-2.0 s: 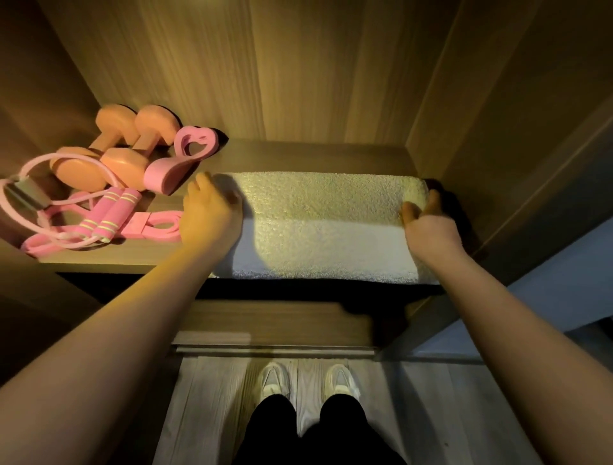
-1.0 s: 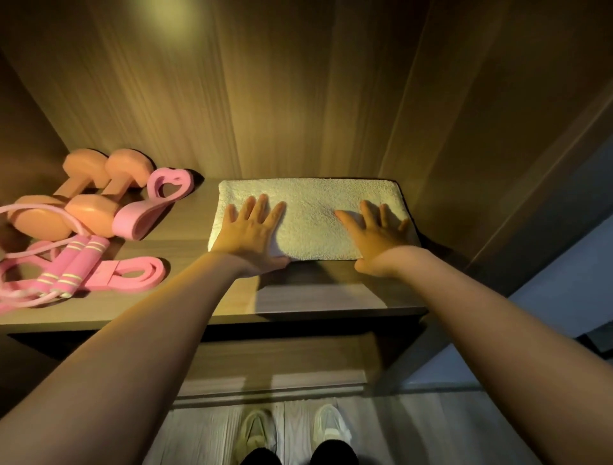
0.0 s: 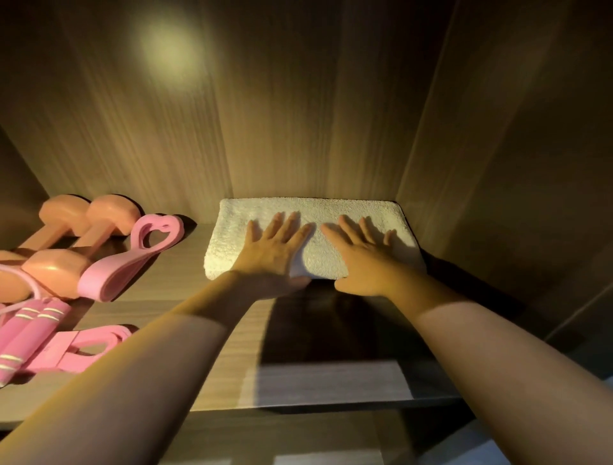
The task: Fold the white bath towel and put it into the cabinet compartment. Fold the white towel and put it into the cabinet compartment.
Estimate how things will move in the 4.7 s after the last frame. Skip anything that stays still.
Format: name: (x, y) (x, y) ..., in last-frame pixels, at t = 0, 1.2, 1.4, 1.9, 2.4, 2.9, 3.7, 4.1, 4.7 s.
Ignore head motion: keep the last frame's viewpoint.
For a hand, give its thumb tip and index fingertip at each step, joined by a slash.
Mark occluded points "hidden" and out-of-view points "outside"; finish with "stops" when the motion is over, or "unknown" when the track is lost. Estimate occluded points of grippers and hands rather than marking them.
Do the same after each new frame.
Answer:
left hand: (312, 278)/(314, 217) (271, 345)/(242, 277) outside outside unknown
right hand: (338, 278)/(323, 219) (371, 344)/(371, 290) outside/(433, 456) outside unknown

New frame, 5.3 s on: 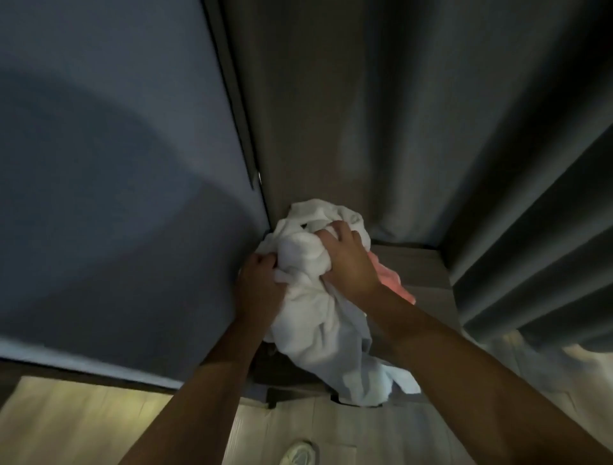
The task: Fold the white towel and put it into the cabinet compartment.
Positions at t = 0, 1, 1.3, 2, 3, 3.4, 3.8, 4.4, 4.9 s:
large white bath towel: (311, 288) hidden hidden hidden hidden hidden outside outside outside

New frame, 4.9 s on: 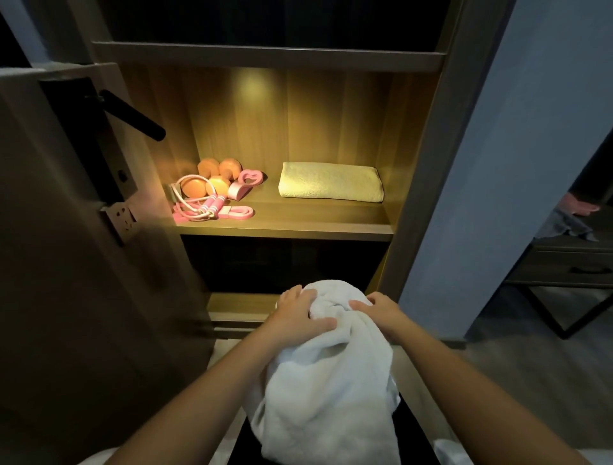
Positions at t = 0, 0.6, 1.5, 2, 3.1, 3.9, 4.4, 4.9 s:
large white bath towel: (328, 374) (326, 374) (319, 355) (318, 337) (299, 323) (303, 264) (326, 267) (306, 281)
left hand: (333, 319)/(318, 292) (320, 314)/(316, 297) (309, 322)/(305, 331) (307, 299)/(312, 302) (296, 254)/(306, 259) (287, 169)/(275, 167) (304, 178)/(314, 187) (314, 181)/(316, 187)
right hand: (350, 300)/(360, 303) (359, 336)/(349, 336) (340, 353)/(345, 343) (331, 270)/(332, 274) (324, 283)/(326, 262) (384, 209)/(375, 216) (344, 169)/(335, 170) (315, 176)/(313, 177)

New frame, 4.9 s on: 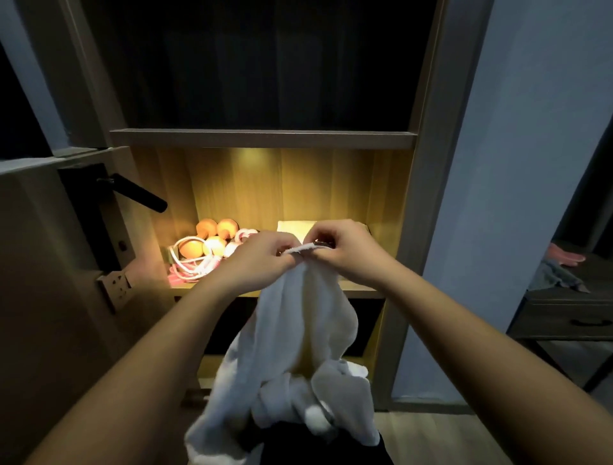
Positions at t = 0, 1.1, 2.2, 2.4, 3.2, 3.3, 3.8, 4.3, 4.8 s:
large white bath towel: (297, 355) (291, 364) (290, 348) (276, 342) (281, 341) (280, 349) (286, 347) (283, 334) (297, 311)
left hand: (303, 254)/(305, 258) (298, 287)/(297, 273) (267, 245)/(278, 247) (220, 229)/(228, 233) (229, 252)/(234, 254) (256, 266)/(257, 254) (297, 257)/(294, 259) (263, 243)/(262, 227) (279, 204)/(279, 207)
right hand: (304, 248)/(302, 249) (303, 265)/(301, 283) (316, 274)/(312, 280) (344, 288)/(334, 293) (351, 289)/(341, 299) (345, 287)/(335, 299) (328, 271)/(322, 283) (348, 261)/(340, 271) (338, 237)/(330, 246)

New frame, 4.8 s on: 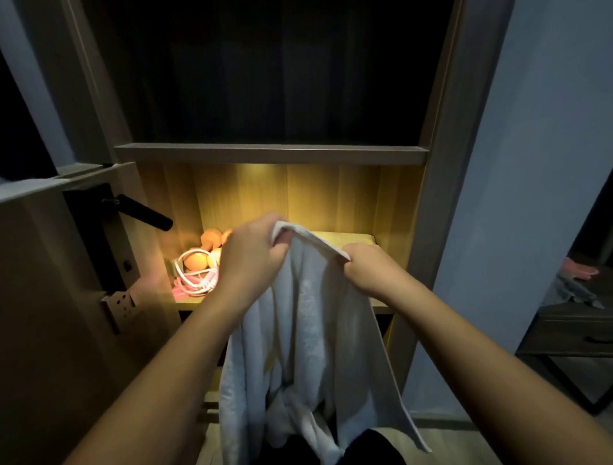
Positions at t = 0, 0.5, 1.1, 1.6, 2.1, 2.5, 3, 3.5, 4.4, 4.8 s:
large white bath towel: (306, 340) (325, 334) (318, 292) (316, 292) (317, 288) (340, 277) (347, 229) (340, 230) (335, 248) (340, 244)
left hand: (289, 230)/(288, 232) (333, 258)/(328, 236) (276, 177)/(279, 183) (278, 187)/(274, 204) (283, 165)/(284, 189) (297, 154)/(302, 176) (316, 108)/(328, 121) (319, 118)/(330, 129) (343, 151)/(338, 158) (341, 155)/(334, 166)
right hand: (349, 260)/(340, 269) (353, 230)/(348, 241) (386, 231)/(381, 240) (380, 232)/(371, 232) (342, 230)/(329, 225) (370, 184)/(380, 192) (340, 110)/(341, 124) (334, 123)/(337, 134) (344, 156)/(348, 157) (345, 145)/(344, 155)

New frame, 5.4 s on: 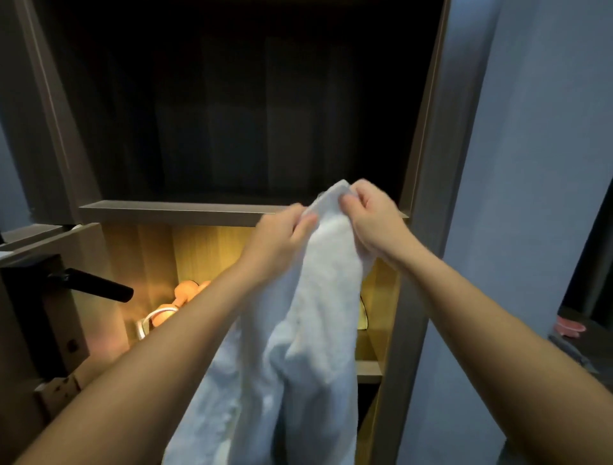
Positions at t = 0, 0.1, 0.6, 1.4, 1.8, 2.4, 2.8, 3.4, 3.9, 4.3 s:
large white bath towel: (292, 340) (299, 345) (318, 361) (288, 396) (297, 401) outside outside outside outside outside
left hand: (315, 206)/(306, 227) (312, 228)/(301, 249) (279, 311)/(278, 319) (300, 288)/(301, 292) (279, 322)/(277, 316) outside/(312, 450) outside outside outside outside
right hand: (341, 190)/(343, 205) (339, 210)/(340, 226) (357, 206)/(354, 218) (316, 292)/(324, 302) (344, 282)/(347, 293) (354, 441)/(367, 431) outside outside outside outside

